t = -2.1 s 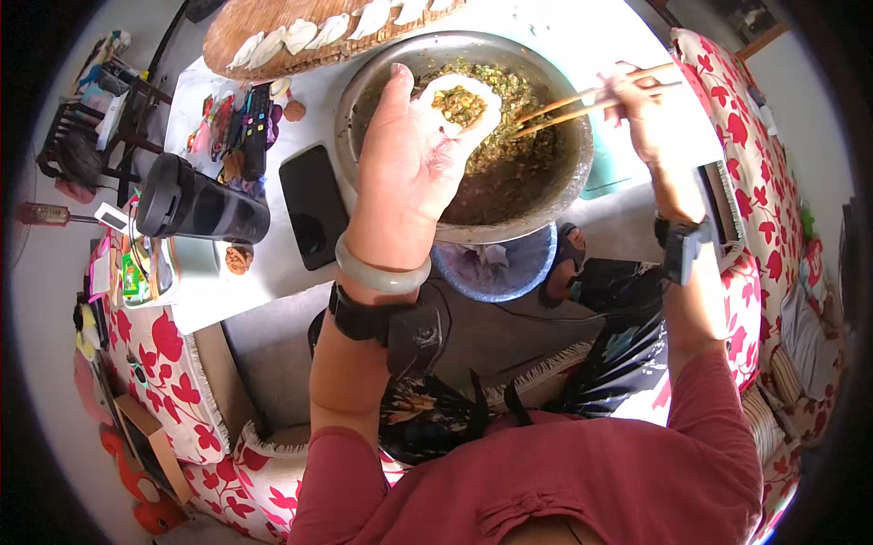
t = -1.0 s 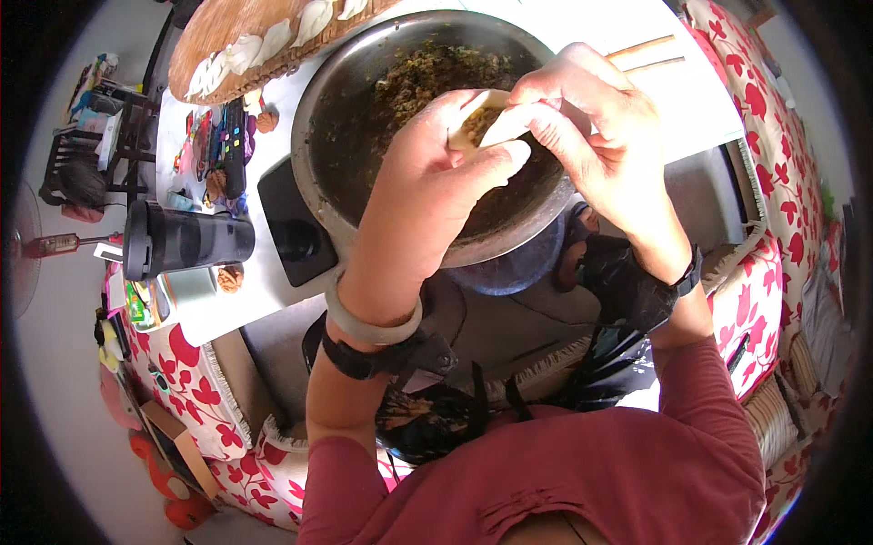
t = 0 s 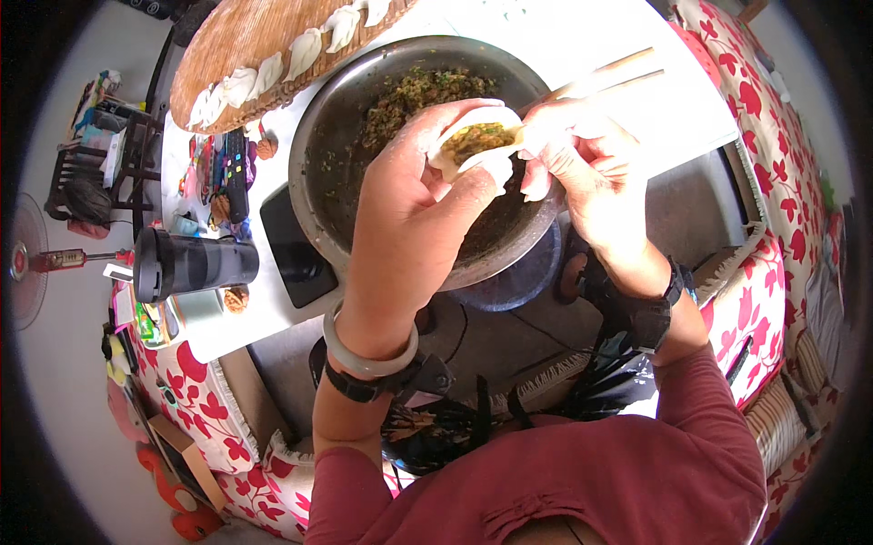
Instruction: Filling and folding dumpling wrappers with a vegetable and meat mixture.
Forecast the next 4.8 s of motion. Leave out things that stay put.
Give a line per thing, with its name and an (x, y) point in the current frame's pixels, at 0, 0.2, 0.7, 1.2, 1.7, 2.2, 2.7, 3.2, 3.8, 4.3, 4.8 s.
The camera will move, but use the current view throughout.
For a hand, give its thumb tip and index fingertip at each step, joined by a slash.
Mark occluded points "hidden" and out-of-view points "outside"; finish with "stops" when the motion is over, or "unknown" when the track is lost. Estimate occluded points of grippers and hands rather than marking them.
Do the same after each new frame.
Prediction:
white dumpling with filling: (479, 140) (476, 139) (492, 145) (495, 142) (505, 149) (501, 150) (501, 154) (503, 159) (514, 152) stops
left hand: (492, 172)/(492, 110) (487, 168)/(489, 106) (506, 172)/(508, 111) (508, 164)/(503, 106) (521, 171)/(515, 116) (513, 174)/(509, 101) (517, 176)/(507, 101) (529, 172)/(507, 112) (538, 181)/(527, 141) (536, 171)/(512, 149) (532, 161)/(521, 144)
right hand: (540, 143)/(523, 126) (531, 137)/(518, 108) (540, 146)/(532, 126) (545, 146)/(533, 122) (555, 149)/(545, 140) (548, 149)/(537, 126) (548, 149)/(537, 135) (549, 157)/(536, 142) (554, 155)/(546, 153) (544, 159)/(539, 140) (552, 155)/(545, 137)

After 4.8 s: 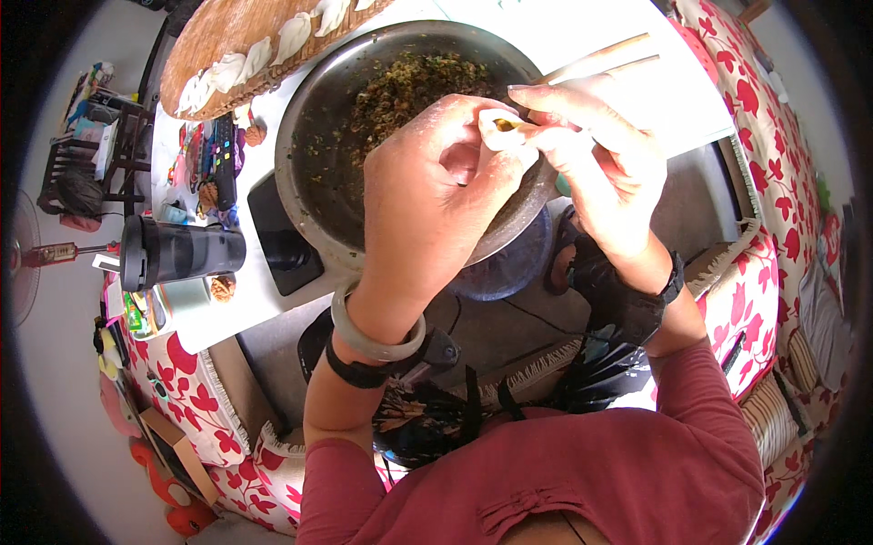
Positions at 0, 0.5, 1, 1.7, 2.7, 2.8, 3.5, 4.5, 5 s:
white dumpling with filling: (502, 132) (503, 141) (499, 152) (476, 92) (407, 116) (406, 117) (414, 128) (434, 138) (433, 146)
left hand: (521, 143)/(510, 126) (520, 147)/(509, 139) (507, 159)/(497, 131) (465, 108)/(478, 78) (415, 126)/(430, 95) (414, 129)/(431, 98) (416, 133)/(427, 103) (433, 139)/(443, 99) (435, 139)/(450, 110)
right hand: (542, 136)/(534, 118) (536, 140)/(533, 121) (520, 147)/(517, 117) (513, 126)/(499, 78) (459, 172)/(474, 167) (461, 174)/(475, 170) (458, 169)/(462, 162) (471, 167)/(488, 161) (463, 161)/(487, 155)

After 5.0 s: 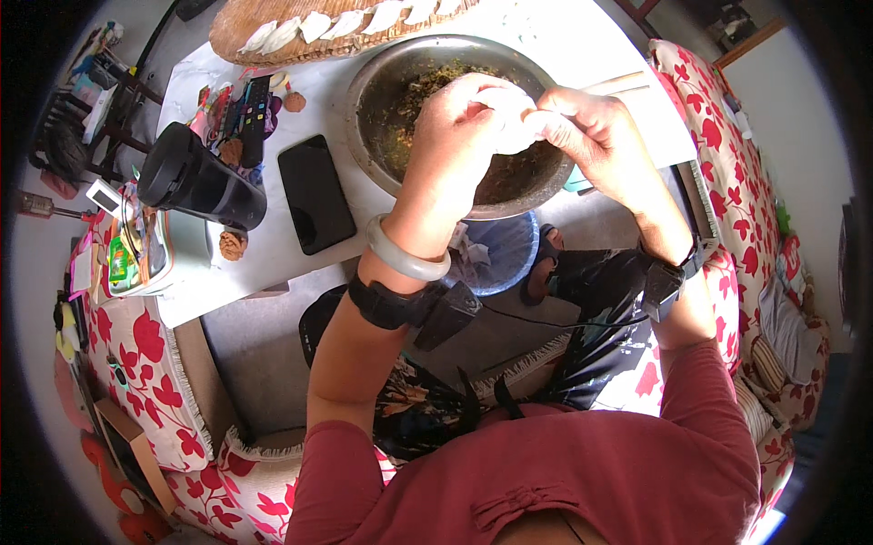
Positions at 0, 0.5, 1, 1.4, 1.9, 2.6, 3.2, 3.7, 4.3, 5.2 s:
white dumpling with filling: (510, 117) (515, 120) (518, 122) (520, 130) (532, 137) (533, 135) (520, 126) (516, 125) (509, 114) (497, 102)
left hand: (518, 110)/(522, 97) (514, 106)/(523, 97) (508, 112)/(524, 106) (511, 117)/(527, 115) (534, 121)/(527, 122) (516, 124)/(530, 113) (519, 115)/(529, 103) (517, 114)/(524, 100) (506, 109)/(514, 91) (510, 123)/(509, 127)
right hand: (536, 129)/(545, 131) (540, 126)/(543, 125) (539, 133)/(542, 127) (541, 129)/(549, 130) (547, 117)/(551, 132) (542, 114)/(538, 131) (539, 120)/(548, 137) (535, 120)/(535, 128) (537, 131)/(538, 136) (521, 139)/(524, 127)

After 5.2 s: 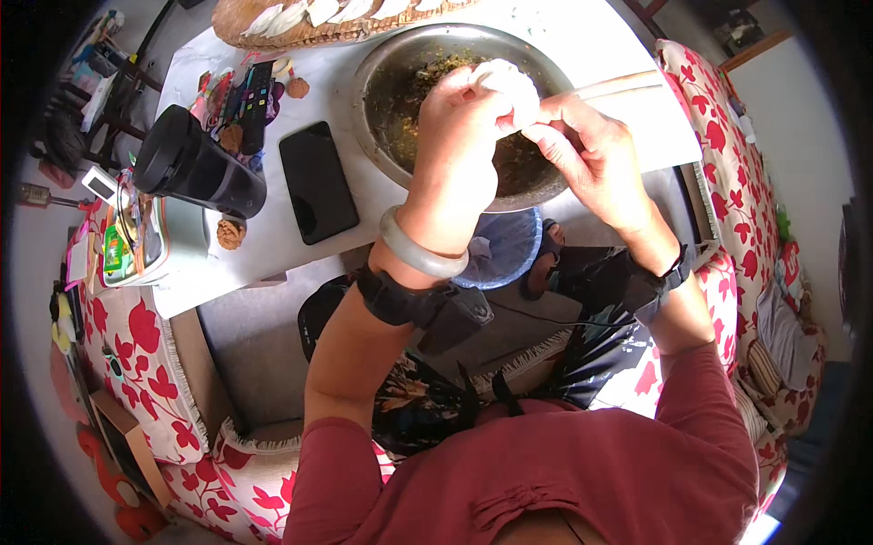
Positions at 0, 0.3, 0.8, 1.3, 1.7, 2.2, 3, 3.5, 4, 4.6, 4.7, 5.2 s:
white dumpling with filling: (509, 93) (509, 90) (500, 88) (511, 93) (515, 96) (521, 103) stops
left hand: (522, 115)/(521, 119) (519, 99)/(523, 102) (508, 86)/(514, 75) (517, 88)/(520, 73) (518, 91)/(519, 72) (515, 88)/(518, 71) (517, 93)/(517, 73) (523, 98)/(531, 80) (518, 87)/(522, 73) (519, 93)/(528, 82) stops
right hand: (533, 132)/(535, 120) (523, 127)/(534, 116) (532, 121)/(538, 119) (543, 114)/(544, 103) (544, 116)/(552, 109) (557, 108)/(556, 97) (553, 116)/(554, 107) (554, 108)/(553, 91) (560, 103)/(557, 93) (551, 113)/(555, 98) (554, 113)/(558, 101) (552, 106)/(548, 92)

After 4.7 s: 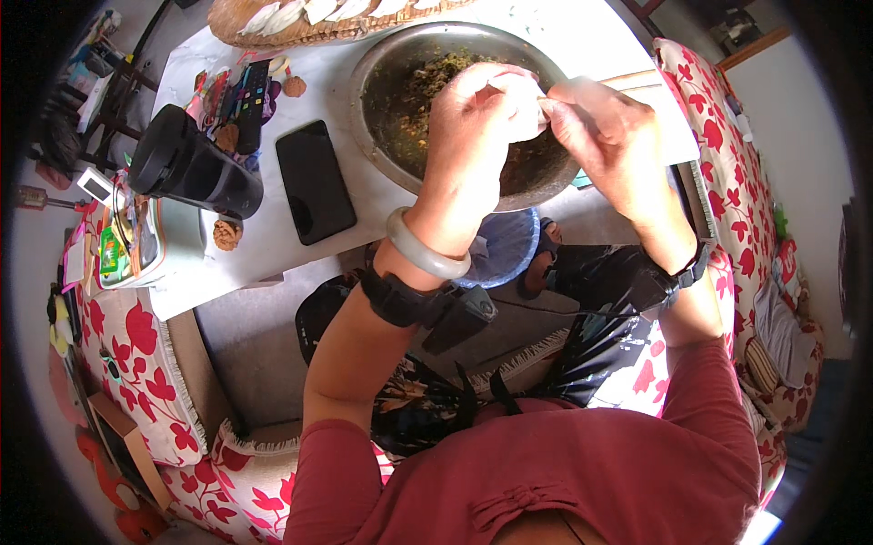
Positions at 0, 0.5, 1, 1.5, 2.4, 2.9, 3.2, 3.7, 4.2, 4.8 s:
white dumpling with filling: (522, 106) (523, 105) (522, 107) (530, 114) (537, 127) (469, 73) (430, 56) outside outside outside
left hand: (519, 95)/(527, 81) (519, 92)/(529, 83) (518, 95)/(530, 85) (528, 91)/(536, 96) (534, 113)/(537, 92) (478, 81)/(480, 59) (432, 70)/(443, 49) (413, 43)/(413, 25) (361, 55)/(366, 39) (318, 63)/(325, 51)
right hand: (553, 112)/(557, 100) (552, 106)/(547, 92) (562, 96)/(560, 95) (552, 107)/(552, 95) (552, 105)/(540, 94) (499, 107)/(510, 82) (463, 89)/(476, 56) outside/(466, 2) outside outside

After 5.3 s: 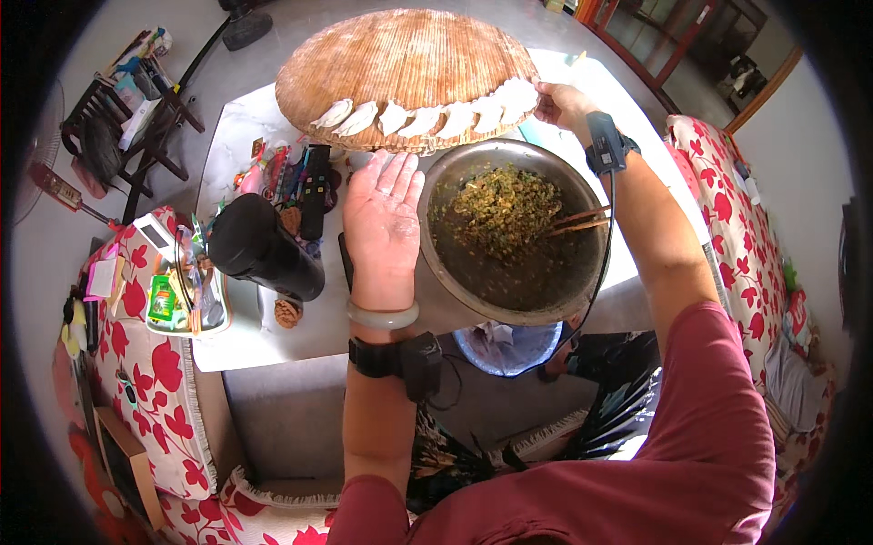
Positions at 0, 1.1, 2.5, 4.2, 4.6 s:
left hand: (367, 161)/(388, 151) (435, 225)/(441, 179) (294, 543)/(279, 508) unknown
right hand: (535, 79)/(530, 87) (561, 255)/(552, 240) (355, 264)/(400, 232) (792, 345)/(784, 320) unknown

